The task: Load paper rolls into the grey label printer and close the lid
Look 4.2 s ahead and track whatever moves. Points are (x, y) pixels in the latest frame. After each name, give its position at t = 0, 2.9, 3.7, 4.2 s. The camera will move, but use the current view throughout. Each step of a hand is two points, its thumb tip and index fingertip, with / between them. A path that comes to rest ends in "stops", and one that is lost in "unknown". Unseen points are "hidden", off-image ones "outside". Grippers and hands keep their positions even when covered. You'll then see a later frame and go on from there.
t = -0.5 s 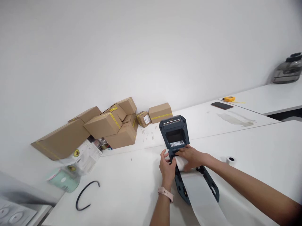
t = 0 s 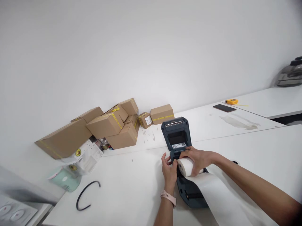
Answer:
large white label roll: (188, 166) (206, 143) stops
small white paper roll: (235, 164) hidden (189, 168) (189, 170)
left hand: (175, 159)/(166, 154) (178, 162)/(177, 157) (195, 186)/(187, 170) (202, 203)/(210, 208)

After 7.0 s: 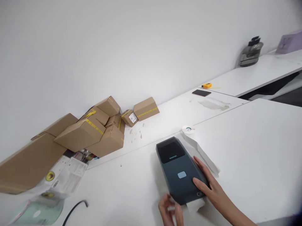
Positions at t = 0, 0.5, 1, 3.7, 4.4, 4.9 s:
grey label printer: (181, 171) (180, 172) (179, 172) (179, 162) (176, 161) (174, 163)
large white label roll: (188, 132) (188, 132) (188, 132) (188, 132) (180, 148) (173, 163)
right hand: (195, 175)/(194, 157) (194, 180)/(189, 167) (193, 185)/(184, 172) unknown

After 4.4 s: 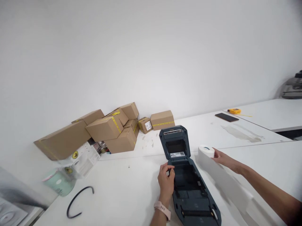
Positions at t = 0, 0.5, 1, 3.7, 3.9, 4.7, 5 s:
grey label printer: (187, 179) (184, 180) (185, 181) (189, 189) (189, 189) (191, 189) (190, 186)
large white label roll: (194, 167) (184, 178) (181, 179) hidden hidden hidden hidden

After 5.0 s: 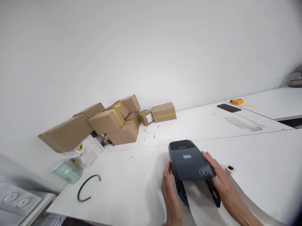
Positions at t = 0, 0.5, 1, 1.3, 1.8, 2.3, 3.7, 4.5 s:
grey label printer: (191, 171) (188, 166) stops
large white label roll: hidden (186, 164) (186, 164) (186, 164) (184, 164) (209, 142) (206, 142) (206, 142)
small white paper roll: (230, 170) (230, 170) (230, 170) (230, 170) (230, 170) hidden (218, 160) (187, 167)
left hand: (166, 173)/(167, 163) (175, 157)/(172, 151) (174, 158)/(171, 150) (173, 157)/(170, 151) (174, 156)/(168, 152) (175, 157)/(169, 153) (174, 156)/(169, 152) (178, 157)/(170, 150)
right hand: (210, 173)/(203, 155) (180, 120)/(181, 111) (179, 118)/(179, 110) (182, 146)/(178, 145) (189, 173)/(177, 160) (214, 148)/(197, 133) (220, 164)/(209, 160) (190, 173)/(185, 166)

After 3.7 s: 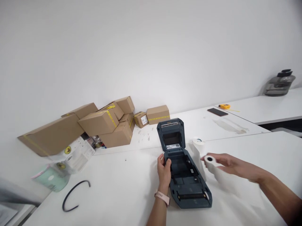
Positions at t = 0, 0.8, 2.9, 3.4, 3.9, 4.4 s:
grey label printer: (183, 167) (183, 167) (184, 166) (186, 173) (184, 176) (185, 176)
small white paper roll: (210, 162) (181, 169) stops
right hand: (212, 165)/(202, 162) (183, 175)/(179, 168) (174, 114)/(169, 116) (200, 176)/(190, 171) (202, 185)/(206, 171) (204, 185)/(211, 178)

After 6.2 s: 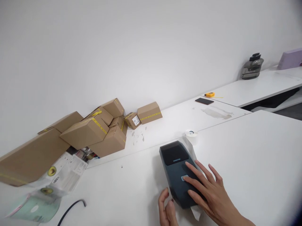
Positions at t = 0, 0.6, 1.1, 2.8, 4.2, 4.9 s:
grey label printer: (182, 174) (184, 172) (181, 168) stops
small white paper roll: (179, 170) (179, 170) (179, 170) (209, 158) (203, 155) (208, 155)
right hand: (191, 189)/(183, 180) (191, 155)/(186, 138) (170, 120)/(171, 111) (209, 161)/(208, 158) (207, 160)/(202, 154) (209, 156)/(204, 151)

